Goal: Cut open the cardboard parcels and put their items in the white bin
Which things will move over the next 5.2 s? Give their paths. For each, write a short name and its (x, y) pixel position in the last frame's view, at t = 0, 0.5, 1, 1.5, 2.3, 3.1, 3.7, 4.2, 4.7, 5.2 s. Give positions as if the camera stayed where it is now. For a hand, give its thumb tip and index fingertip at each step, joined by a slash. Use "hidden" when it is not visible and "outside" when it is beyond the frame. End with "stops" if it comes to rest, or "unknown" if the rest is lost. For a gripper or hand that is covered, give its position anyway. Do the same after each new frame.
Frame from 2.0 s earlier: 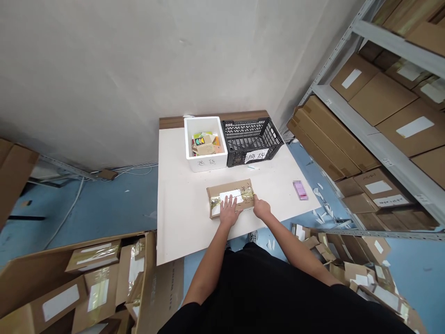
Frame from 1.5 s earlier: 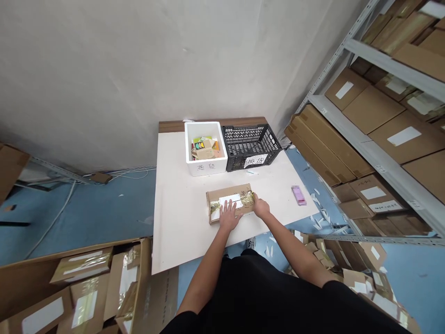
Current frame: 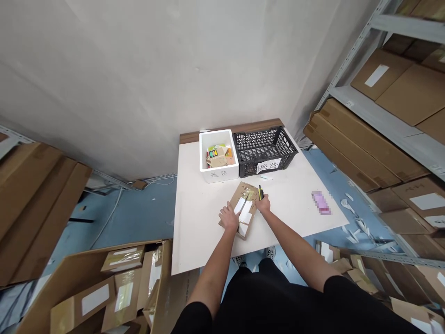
yellow and black utility knife: (261, 194) (258, 202) (260, 200) (265, 198) (263, 207) (269, 215) (266, 210) (274, 219) (273, 208) (289, 204)
left hand: (238, 211)/(228, 201) (239, 221)/(227, 212) (237, 219)/(228, 209) (243, 230)/(239, 218) (254, 223)/(249, 214) (257, 225)/(252, 215) (256, 226)/(253, 219) (257, 226)/(252, 217) (238, 206)/(234, 195) (241, 214)/(228, 207)
right hand: (255, 202)/(261, 196) (251, 210)/(259, 206) (252, 207)/(260, 203) (257, 206)/(265, 200) (264, 218)/(263, 209) (272, 223)/(269, 213) (269, 225)/(267, 213) (273, 222)/(276, 219) (271, 209)/(274, 207) (291, 207)/(295, 202)

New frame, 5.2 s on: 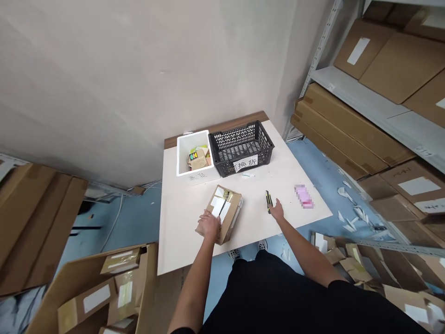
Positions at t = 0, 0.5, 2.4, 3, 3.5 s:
larger taped cardboard parcel: (221, 212) (230, 209) (196, 212) (185, 217) (183, 227)
right hand: (268, 204)/(274, 199) (239, 212)/(242, 197) (206, 213)/(209, 211) (197, 219)/(203, 218) (196, 209)/(198, 201)

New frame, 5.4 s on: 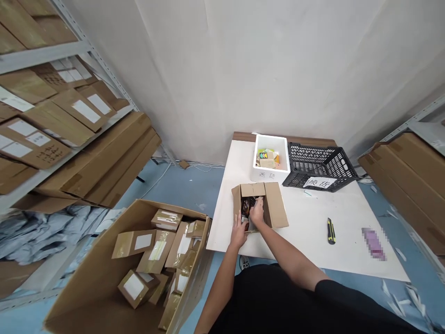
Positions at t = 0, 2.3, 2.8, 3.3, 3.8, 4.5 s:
larger taped cardboard parcel: (256, 206) (231, 203) stops
dark paperback book: hidden (278, 215) (284, 210) (301, 194) (308, 184) (309, 185)
left hand: (247, 235)/(249, 225) (284, 225)/(279, 224) (301, 220)/(296, 219) (322, 211)/(309, 194) (324, 197)/(313, 182) (345, 197)/(325, 176)

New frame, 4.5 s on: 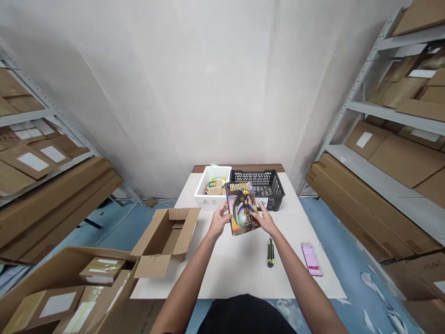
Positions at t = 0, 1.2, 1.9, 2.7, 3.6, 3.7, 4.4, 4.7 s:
larger taped cardboard parcel: (166, 238) (166, 238) (166, 238) (166, 238) (166, 238) (166, 238) (177, 241) (186, 240)
dark paperback book: (243, 208) (251, 200) (243, 210) (217, 184) stops
translucent white wrapping sheet: hidden hidden hidden hidden (231, 233) (234, 234) (186, 228) (173, 241)
left hand: (234, 214)/(228, 198) (248, 210)/(246, 199) (229, 214)/(228, 201) (201, 183)/(195, 179) (228, 254)/(232, 245) (234, 251)/(240, 243) (163, 258)/(162, 256) (169, 277)/(173, 273)

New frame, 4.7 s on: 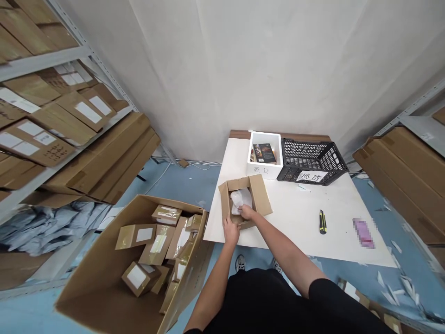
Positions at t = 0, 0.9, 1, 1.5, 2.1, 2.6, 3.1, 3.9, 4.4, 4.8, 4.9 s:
larger taped cardboard parcel: (243, 200) (359, 220) (382, 239) outside hidden hidden hidden hidden hidden hidden hidden
translucent white wrapping sheet: (241, 200) (363, 223) (363, 223) (363, 223) hidden hidden hidden hidden hidden hidden hidden
small cardboard parcel with white label: hidden hidden hidden hidden hidden hidden hidden (181, 256) (185, 260) (172, 272) (153, 266)
left hand: (237, 228)/(239, 225) (341, 236)/(339, 237) (369, 253)/(366, 254) outside outside (324, 249)/(329, 230) (175, 271)/(166, 255) (177, 251)/(173, 249) unknown
right hand: (238, 208)/(235, 205) (367, 264)/(365, 258) (392, 285)/(390, 278) outside outside (350, 249)/(350, 232) (208, 249)/(202, 232) (169, 233)/(163, 226) (191, 246)/(186, 242) (178, 260)/(170, 259) (168, 256)/(159, 251)

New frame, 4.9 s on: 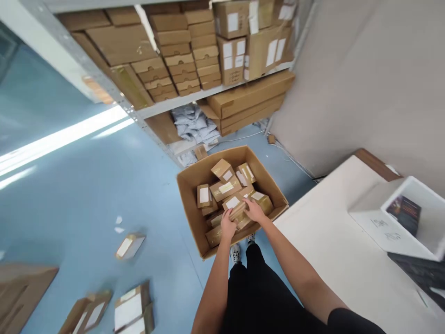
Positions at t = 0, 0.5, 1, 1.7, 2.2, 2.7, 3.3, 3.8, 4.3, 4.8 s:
yellow and black utility knife: outside outside outside outside outside (418, 328) (409, 293) (407, 303) outside outside
small cardboard parcel with white label: (236, 209) (337, 221) (387, 293) (420, 316) (400, 298) (397, 295) (399, 300) (396, 298) (402, 303) (409, 311)
left hand: (234, 220)/(233, 208) (313, 224)/(313, 213) unknown
right hand: (245, 211)/(242, 201) (325, 236)/(336, 225) (371, 315)/(377, 297) (394, 330)/(398, 310) outside (411, 328)/(414, 326) (410, 303)/(408, 288) (406, 316)/(404, 299) outside outside

